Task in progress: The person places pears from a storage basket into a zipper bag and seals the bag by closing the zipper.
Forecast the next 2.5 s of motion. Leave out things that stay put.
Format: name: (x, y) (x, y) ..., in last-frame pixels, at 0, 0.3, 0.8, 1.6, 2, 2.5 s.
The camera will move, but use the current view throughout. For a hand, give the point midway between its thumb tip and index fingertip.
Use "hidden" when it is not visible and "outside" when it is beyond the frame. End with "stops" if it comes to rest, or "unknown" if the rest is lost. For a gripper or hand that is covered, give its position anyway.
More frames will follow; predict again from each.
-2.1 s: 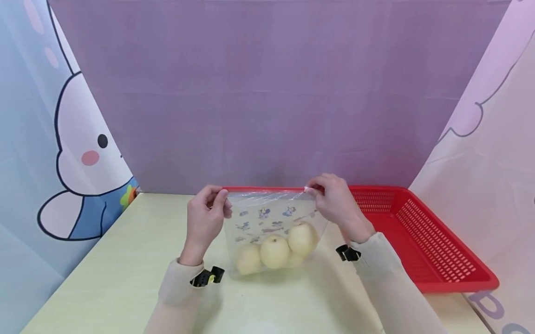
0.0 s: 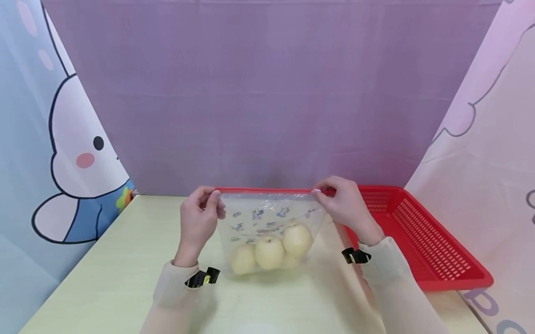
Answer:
clear zipper bag of pears: (268, 231) (269, 231) (269, 231) (270, 230) (274, 219) (278, 197)
left hand: (220, 194) (220, 194) (219, 194) (225, 192) (230, 178) (235, 167)
right hand: (311, 193) (315, 193) (323, 193) (324, 195) (327, 185) (325, 175)

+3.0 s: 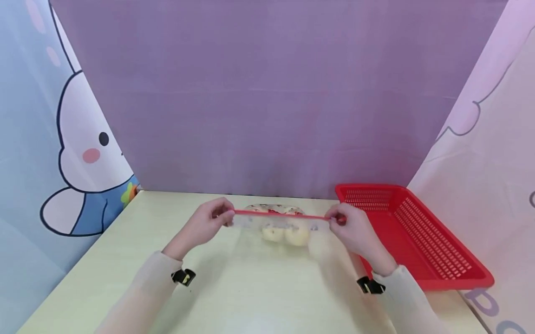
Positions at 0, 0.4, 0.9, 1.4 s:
clear zipper bag of pears: (278, 225) (275, 235) (276, 252) (278, 246)
left hand: (233, 215) (236, 255) (243, 291) (250, 281)
right hand: (325, 221) (323, 259) (310, 296) (306, 282)

